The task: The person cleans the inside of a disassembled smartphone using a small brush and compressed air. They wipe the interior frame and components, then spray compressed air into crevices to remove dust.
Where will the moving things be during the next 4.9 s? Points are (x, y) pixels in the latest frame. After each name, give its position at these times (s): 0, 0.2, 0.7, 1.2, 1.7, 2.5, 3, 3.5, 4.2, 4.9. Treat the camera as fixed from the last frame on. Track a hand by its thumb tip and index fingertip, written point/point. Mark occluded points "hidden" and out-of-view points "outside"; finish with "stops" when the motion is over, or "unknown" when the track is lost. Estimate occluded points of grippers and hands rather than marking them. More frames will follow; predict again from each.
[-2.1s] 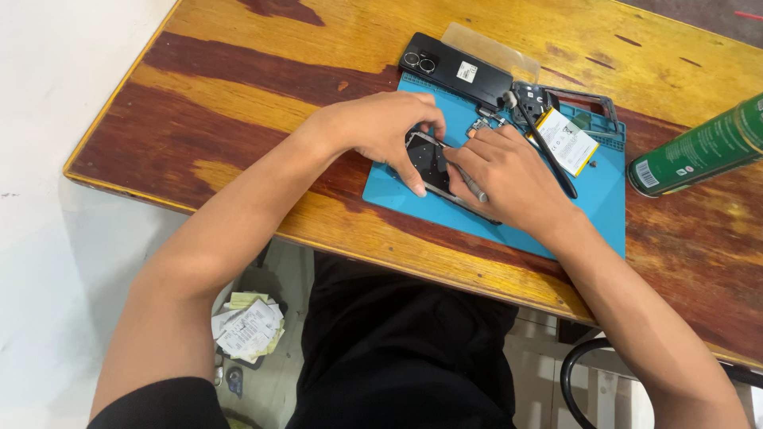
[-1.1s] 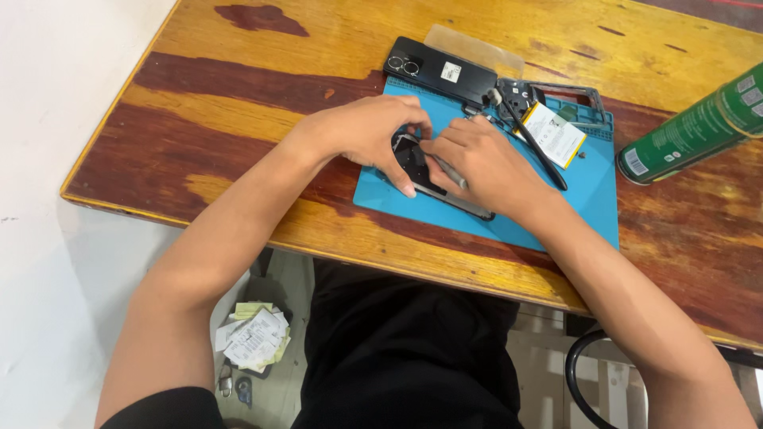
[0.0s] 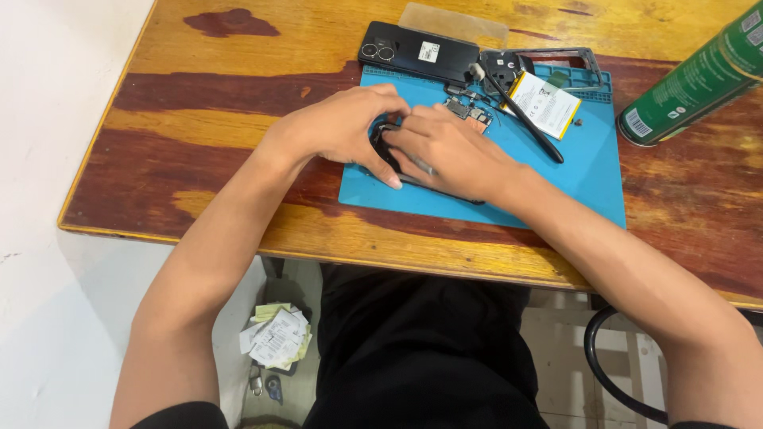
silver-handled precision knife: (417, 161) (428, 145) (494, 116) (489, 123) (488, 125) (490, 125) (487, 126) (489, 128) (478, 138) (465, 143)
left hand: (391, 190)/(404, 120) (393, 191)/(404, 124) (400, 192)/(392, 129) (399, 194)/(390, 129) (398, 195)/(390, 130) (398, 193)/(391, 130) (396, 195)/(390, 131) (397, 195)/(391, 131) stops
right hand: (394, 162)/(388, 142) (410, 148)/(403, 133) (484, 108)/(472, 121) (476, 120)/(458, 122) (471, 123)/(458, 124) (471, 124)/(458, 124) (469, 124)/(455, 124) (475, 123)/(459, 123) (465, 134)/(451, 132) (449, 144)/(440, 139)

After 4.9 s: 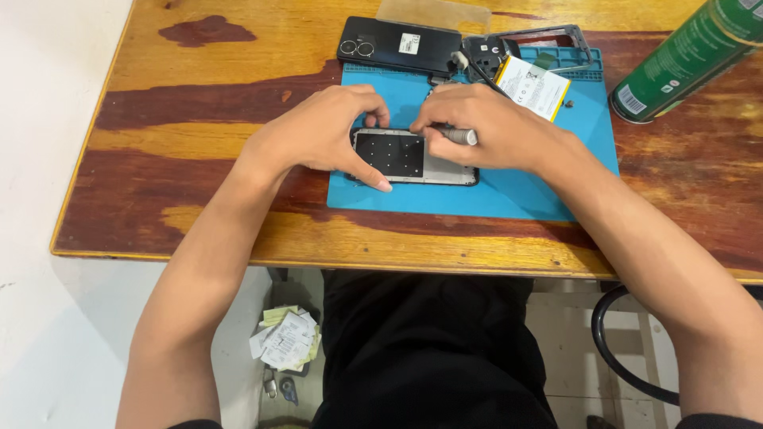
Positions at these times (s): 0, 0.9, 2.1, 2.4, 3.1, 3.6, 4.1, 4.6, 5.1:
silver-handled precision knife: (447, 135) (415, 141) (458, 123) (468, 122) (467, 123) (469, 122) (475, 116) (487, 106) (493, 98)
right hand: (429, 137)/(421, 133) (396, 149)/(387, 136) (445, 129)/(443, 132) (451, 126)/(439, 127) (450, 128)/(440, 125) (451, 126)/(437, 124) (460, 121)/(451, 124) (463, 116)/(464, 122) (470, 110)/(466, 108)

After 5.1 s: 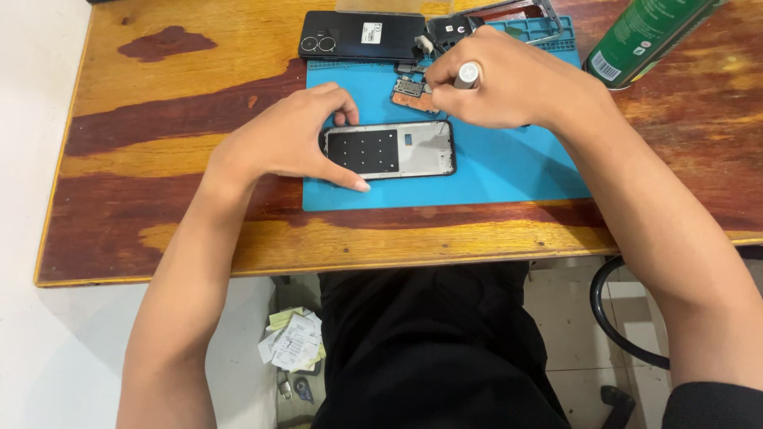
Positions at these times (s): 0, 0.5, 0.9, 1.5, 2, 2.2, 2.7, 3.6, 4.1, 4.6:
disassembled phone midframe, silver and black: (389, 150) (407, 155) (407, 155) (404, 163) (404, 179) stops
silver-handled precision knife: (460, 81) (459, 82) (460, 82) (478, 103) (494, 108) (482, 119) (465, 140) (462, 129) (486, 116) (490, 111)
left hand: (359, 194)/(352, 125) (397, 197)/(420, 156) (397, 197)/(420, 158) (400, 204)/(413, 157) (415, 186)/(403, 156) (423, 189)/(400, 156) (427, 195)/(398, 166) (427, 199)/(407, 161) (428, 199)/(405, 161) (430, 196)/(407, 154)
right hand: (437, 96)/(435, 95) (443, 94)/(474, 103) (446, 94)/(469, 108) (454, 110)/(443, 91) (457, 104)/(454, 104) (453, 124)/(442, 116) (442, 149)/(432, 127) (429, 129)/(433, 126) (444, 112)/(455, 123) (449, 112)/(462, 123)

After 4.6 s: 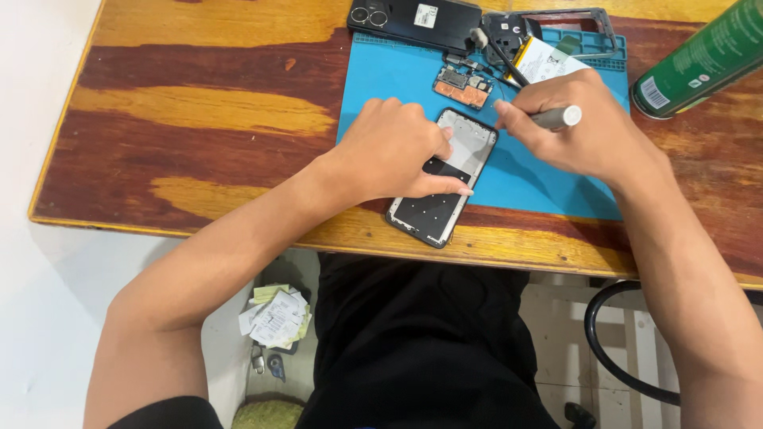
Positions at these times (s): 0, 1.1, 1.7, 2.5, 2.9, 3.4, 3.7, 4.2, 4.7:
disassembled phone midframe, silver and black: (442, 179) (442, 178) (442, 181) (435, 60) (443, 137) (439, 146) stops
silver-handled precision knife: (544, 119) (534, 125) (556, 106) (576, 92) (585, 92) (572, 99) (564, 103) (559, 104) (548, 114)
left hand: (464, 196)/(445, 149) (463, 195)/(439, 151) (462, 193)/(451, 109) (394, 48)/(406, 23) (412, 126)/(415, 111) (423, 190)/(427, 103) (450, 199)/(463, 153) (449, 185)/(458, 156) (447, 182)/(460, 153)
right hand: (501, 113)/(509, 126) (494, 124)/(503, 142) (512, 88)/(521, 104) (543, 58)/(531, 71) (546, 48)/(537, 83) (535, 77)/(537, 105) (530, 82)/(528, 104) (524, 85)/(529, 113) (506, 102)/(525, 119)

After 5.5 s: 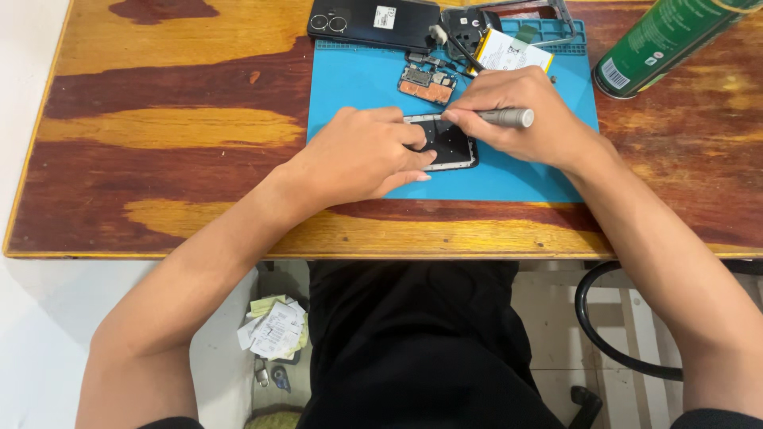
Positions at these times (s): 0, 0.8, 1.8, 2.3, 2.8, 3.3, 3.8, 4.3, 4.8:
silver-handled precision knife: (492, 117) (479, 123) (414, 129) (389, 142) (390, 142) (405, 141) (434, 132) (411, 128) (396, 131)
left hand: (422, 181)/(428, 163) (384, 182)/(369, 103) (336, 184)/(340, 111) (334, 184)/(339, 114) (335, 184)/(340, 114) (337, 183)/(340, 115) (357, 165)/(347, 109) (355, 166)/(375, 108) (351, 165)/(373, 105)
right hand: (451, 118)/(452, 114) (440, 126)/(434, 116) (404, 144)/(382, 114) (383, 154)/(356, 124) (382, 154)/(357, 125) (397, 153)/(384, 127) (423, 144)/(411, 121) (395, 139)/(385, 116) (384, 144)/(372, 123)

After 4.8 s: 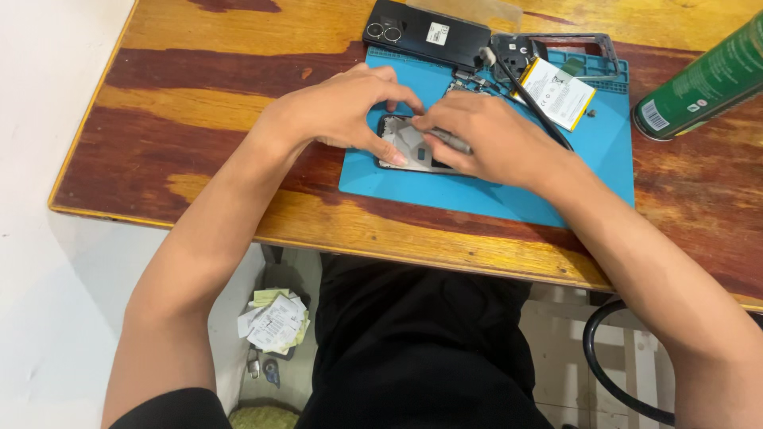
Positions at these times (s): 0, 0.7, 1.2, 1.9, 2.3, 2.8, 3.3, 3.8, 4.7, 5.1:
silver-handled precision knife: (442, 136) (469, 133) (492, 123) (525, 106) (525, 105) (530, 121) (531, 117) (529, 123) (504, 142) (507, 144)
left hand: (391, 164)/(420, 110) (395, 167)/(415, 117) (397, 167)/(432, 115) (396, 169)/(432, 115) (393, 172)/(429, 118) (438, 185)/(459, 128) (437, 185)/(457, 132) (434, 184)/(457, 132) (431, 188)/(438, 130) (432, 190)/(439, 132)
right hand: (429, 146)/(420, 126) (454, 144)/(450, 126) (473, 133)/(467, 117) (513, 120)/(499, 106) (515, 117)/(494, 103) (505, 134)/(495, 129) (505, 131)/(498, 129) (506, 135)/(499, 130) (483, 153)/(473, 141) (486, 154)/(476, 142)

